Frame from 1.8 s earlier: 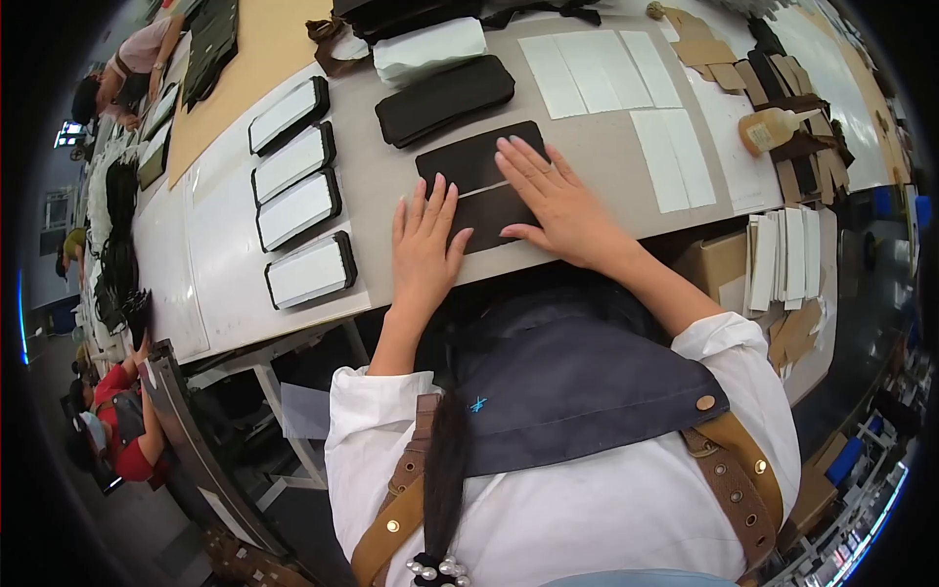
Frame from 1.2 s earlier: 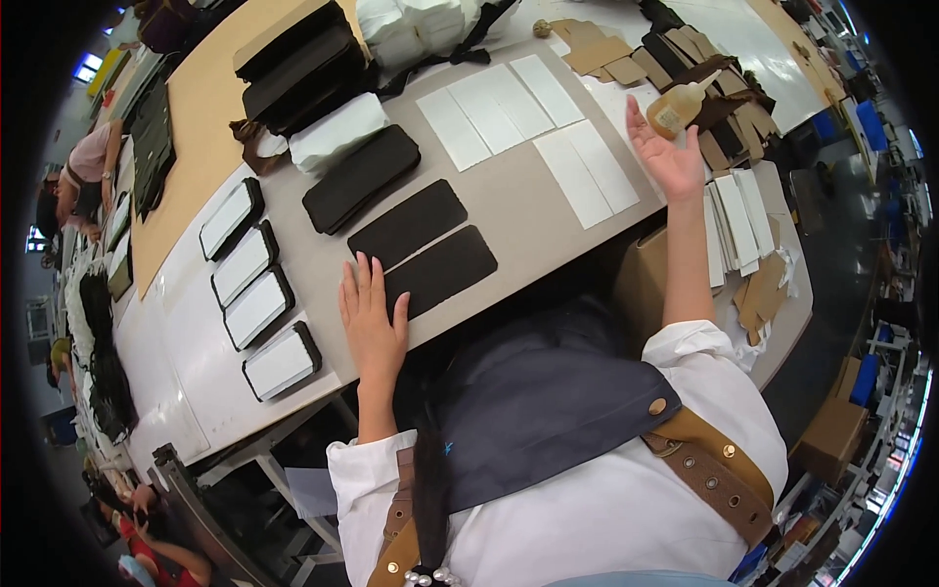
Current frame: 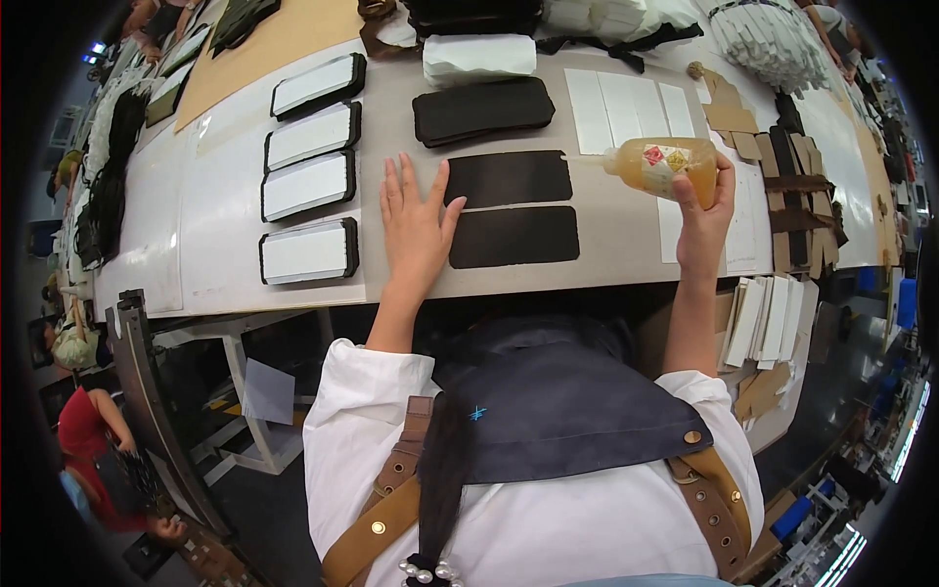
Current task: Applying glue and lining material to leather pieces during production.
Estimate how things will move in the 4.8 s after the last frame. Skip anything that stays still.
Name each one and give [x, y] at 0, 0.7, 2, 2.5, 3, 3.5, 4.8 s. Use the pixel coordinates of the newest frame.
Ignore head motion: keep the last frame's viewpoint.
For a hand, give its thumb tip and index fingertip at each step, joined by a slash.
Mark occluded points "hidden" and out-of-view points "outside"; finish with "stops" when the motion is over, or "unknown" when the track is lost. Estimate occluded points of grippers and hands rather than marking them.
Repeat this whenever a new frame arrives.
amber glue squeeze bottle: [663, 167] [646, 174] [631, 178] [576, 172] [534, 145] [531, 118] [646, 125]
right hand: [673, 174]/[698, 149] [650, 173]/[677, 164] [636, 178]/[665, 167] [571, 177]/[612, 154] [535, 145]/[570, 111] [537, 112]/[555, 80] [662, 112]/[668, 96]

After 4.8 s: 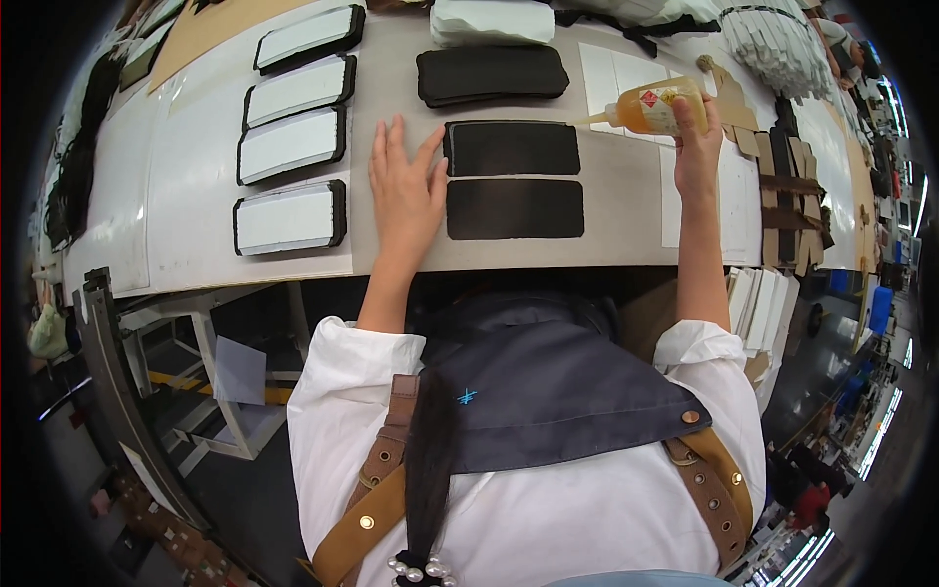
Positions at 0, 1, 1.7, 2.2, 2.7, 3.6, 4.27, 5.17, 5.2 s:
amber glue squeeze bottle: [659, 109] [668, 209] [624, 222] [557, 217] [665, 210] [621, 229] [561, 183] [554, 177] [554, 179]
left hand: [441, 162]/[442, 129] [425, 159]/[430, 128] [414, 162]/[431, 129] [416, 168]/[432, 130] [414, 168]/[432, 131] [411, 168]/[430, 129] [416, 171]/[432, 129] [418, 162]/[435, 126] [419, 162]/[436, 126]
right hand: [679, 99]/[682, 84] [685, 212]/[692, 194] [619, 231]/[666, 213] [541, 235]/[598, 196] [695, 217]/[691, 196] [622, 241]/[663, 217] [567, 195]/[607, 144] [562, 178]/[565, 125] [562, 183]/[565, 130]

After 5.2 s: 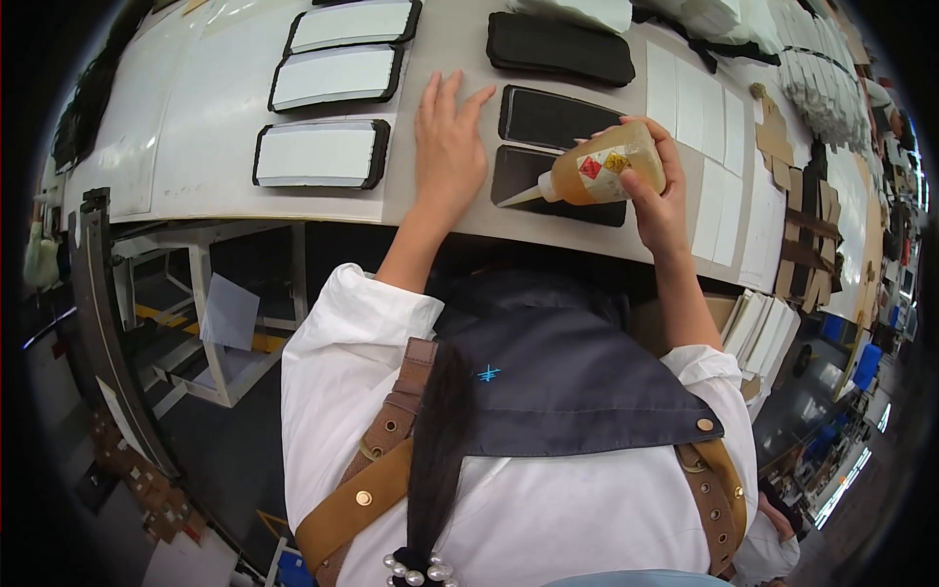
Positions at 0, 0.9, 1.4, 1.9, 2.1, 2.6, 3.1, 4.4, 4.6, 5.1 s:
amber glue squeeze bottle: [606, 166] [714, 179] [711, 227] [681, 292] [675, 296] [641, 286] [589, 267] [794, 252] stops
left hand: [468, 121]/[493, 89] [461, 121]/[484, 92] [459, 119]/[483, 91] [455, 118]/[480, 89] [457, 118]/[481, 90] [458, 120]/[483, 89] [461, 122]/[488, 91] outside outside outside
right hand: [616, 171]/[625, 120] [734, 180]/[737, 153] [732, 229]/[729, 197] [680, 300]/[714, 288] [667, 302]/[713, 294] [624, 301]/[682, 281] [563, 285]/[632, 252] outside outside outside

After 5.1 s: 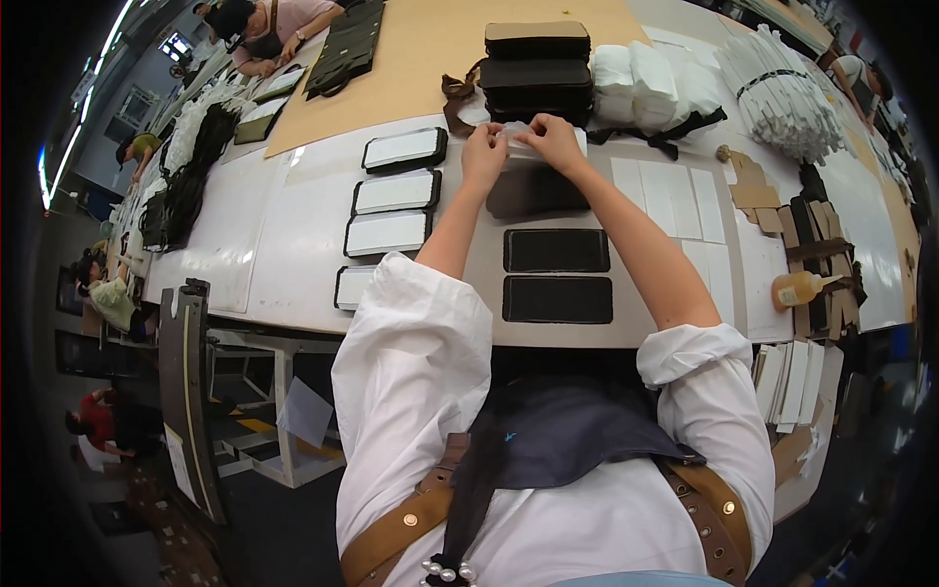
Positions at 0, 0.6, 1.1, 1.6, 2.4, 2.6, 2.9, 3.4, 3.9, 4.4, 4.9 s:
thin translucent white lining sheet: [521, 136] [525, 132] [524, 132] [529, 130] [525, 135] [527, 135] [520, 133] [679, 82] [576, 225] [589, 261] [563, 298]
left hand: [508, 137]/[499, 129] [511, 137]/[500, 126] [516, 126]/[498, 118] [510, 126]/[504, 126] [512, 127]/[504, 122] [509, 128]/[507, 124] [500, 126]/[506, 120] [560, 128]/[558, 120] [564, 201]/[582, 217] [559, 269]/[560, 264] [523, 309]/[504, 306]
right hand: [516, 135]/[531, 133] [517, 133]/[537, 135] [519, 134]/[529, 131] [525, 125]/[525, 115] [524, 132]/[526, 135] [526, 131]/[527, 133] [524, 127]/[524, 133] [686, 90]/[670, 93] [630, 253]/[637, 217] [620, 271]/[620, 265] [589, 316]/[614, 309]

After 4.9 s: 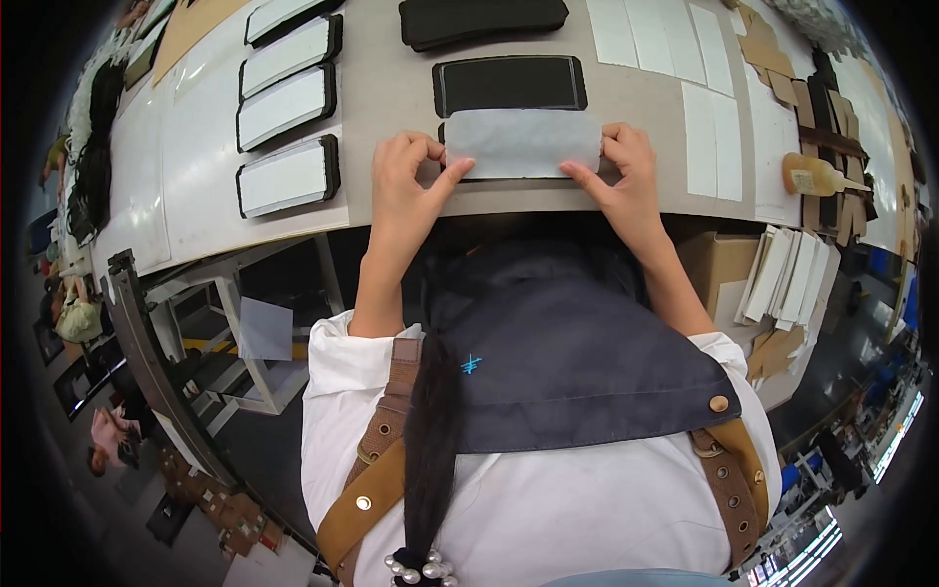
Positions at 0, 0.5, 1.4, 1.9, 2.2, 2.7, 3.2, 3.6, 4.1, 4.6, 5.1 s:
thin translucent white lining sheet: hidden hidden hidden hidden hidden hidden outside outside outside [570, 55] [527, 63]
left hand: [468, 165]/[443, 163] [468, 169]/[440, 169] [464, 158]/[441, 160] [456, 155]/[439, 148] [482, 155]/[473, 114] [473, 174]/[415, 107] outside outside outside outside/[574, 22] [486, 77]/[479, 77]
right hand: [560, 168]/[592, 158] [558, 169]/[587, 158] [573, 149]/[591, 148] [577, 147]/[591, 138] [546, 171]/[565, 107] [556, 163]/[600, 83] outside outside outside [616, 70]/[561, 61] [564, 93]/[565, 85]

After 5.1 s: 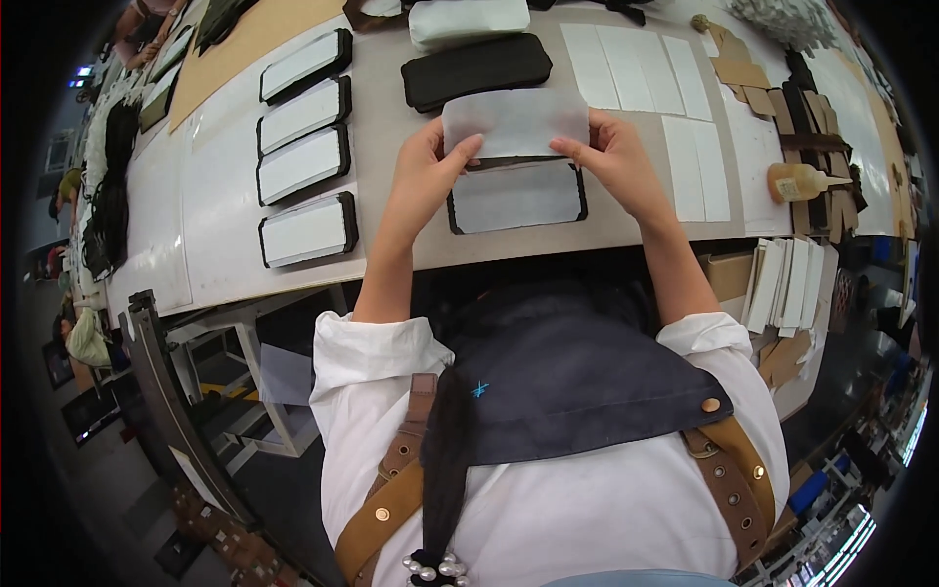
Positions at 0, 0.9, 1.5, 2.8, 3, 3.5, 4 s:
thin translucent white lining sheet: [515, 123] [506, 138] stops
white rectangular card strip: [685, 169] [685, 169] [685, 169] [685, 169] [685, 169] [685, 168] [644, 199]
white rectangular card strip: [713, 170] [713, 170] [713, 170] [713, 170] [713, 170] [713, 170] [700, 195]
left hand: [482, 135]/[476, 135] [472, 162]/[445, 162] [459, 149]/[438, 151] [516, 203]/[483, 137] [522, 206]/[492, 145] [592, 210]/[578, 157] [619, 222]/[628, 200]
right hand: [552, 144]/[553, 135] [543, 152]/[571, 145] [554, 137]/[570, 133] [533, 200]/[555, 122] [557, 203]/[579, 135] [702, 225]/[685, 172] [644, 231]/[640, 223]

